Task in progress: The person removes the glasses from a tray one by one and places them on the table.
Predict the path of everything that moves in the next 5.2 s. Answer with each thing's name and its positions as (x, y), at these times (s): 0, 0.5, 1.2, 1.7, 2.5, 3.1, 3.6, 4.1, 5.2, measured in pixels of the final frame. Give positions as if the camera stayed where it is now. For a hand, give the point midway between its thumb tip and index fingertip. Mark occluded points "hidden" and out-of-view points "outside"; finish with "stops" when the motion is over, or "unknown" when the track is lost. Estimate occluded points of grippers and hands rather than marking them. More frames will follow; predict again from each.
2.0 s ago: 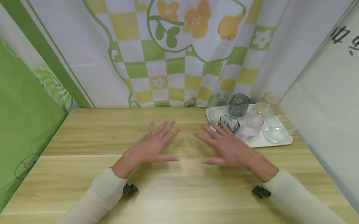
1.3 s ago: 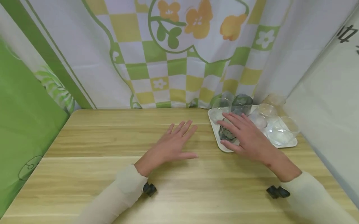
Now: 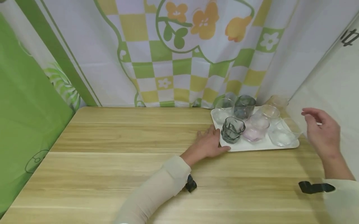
white rectangular tray: (255, 129) (255, 129) (255, 130) (254, 130) (242, 131) (241, 131) (241, 131) (236, 131) (222, 131)
dark twisted-pattern glass: (233, 130) (233, 130) (233, 130) (231, 130) (218, 131) (218, 131) (217, 131) (212, 131) (197, 132)
clear faceted glass: (223, 110) (223, 110) (223, 110) (222, 111) (212, 112) (211, 112) (210, 112) (206, 112) (194, 111)
pink tinted glass: (256, 129) (256, 129) (256, 129) (255, 129) (241, 131) (240, 131) (240, 131) (235, 131) (219, 131)
right hand: (306, 112) (308, 125) (301, 135) (299, 136) (285, 141) (282, 142) (282, 141) (277, 140) (262, 141)

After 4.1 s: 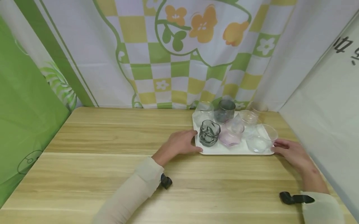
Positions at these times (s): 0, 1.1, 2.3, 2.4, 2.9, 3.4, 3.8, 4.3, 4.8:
white rectangular tray: (232, 133) (219, 133) stops
dark twisted-pattern glass: (209, 133) (194, 134) (195, 132) (195, 132) (195, 132) (195, 132) (195, 133) (188, 128) (163, 121)
clear faceted glass: (204, 114) (191, 113) stops
pink tinted glass: (232, 133) (216, 133) stops
left hand: (202, 141) (188, 141) (198, 129) (199, 128) (199, 128) (199, 129) (199, 130) (191, 126) (167, 117)
right hand: (272, 142) (258, 144) stops

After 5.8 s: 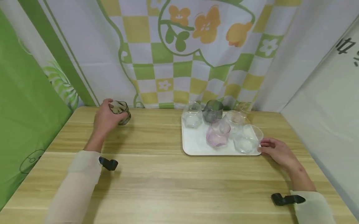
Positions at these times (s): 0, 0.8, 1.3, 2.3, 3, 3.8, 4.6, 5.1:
dark twisted-pattern glass: (120, 113) (99, 112) (97, 114) stops
left hand: (123, 105) (100, 104) (98, 106) (99, 107) (122, 98) (172, 112) (192, 112) (196, 111)

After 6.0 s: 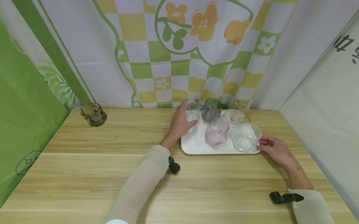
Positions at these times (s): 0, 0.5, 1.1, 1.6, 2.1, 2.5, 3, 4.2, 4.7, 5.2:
clear faceted glass: (191, 113) (188, 110) (172, 112) (152, 112) (133, 109) (124, 110) (117, 111) (114, 113) stops
left hand: (194, 110) (191, 107) (175, 109) (156, 109) (139, 106) (129, 105) (121, 107) (117, 108) (117, 108) (119, 105)

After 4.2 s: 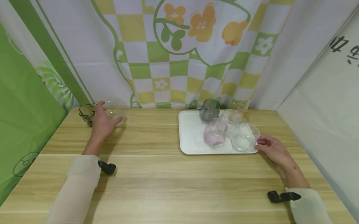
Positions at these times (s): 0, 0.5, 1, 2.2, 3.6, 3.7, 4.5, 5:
left hand: (116, 109) (116, 109) (118, 106) (194, 126) (221, 128) stops

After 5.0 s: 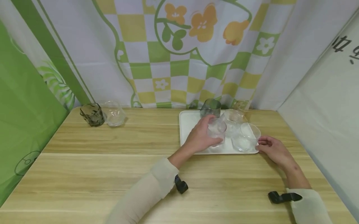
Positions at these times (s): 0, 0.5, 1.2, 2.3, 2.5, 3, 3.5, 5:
pink tinted glass: (215, 132) (206, 128) (177, 125) (141, 115) (139, 115) (136, 115) stops
left hand: (220, 128) (212, 124) (183, 119) (146, 109) (143, 108) (140, 109) (138, 108) (171, 110)

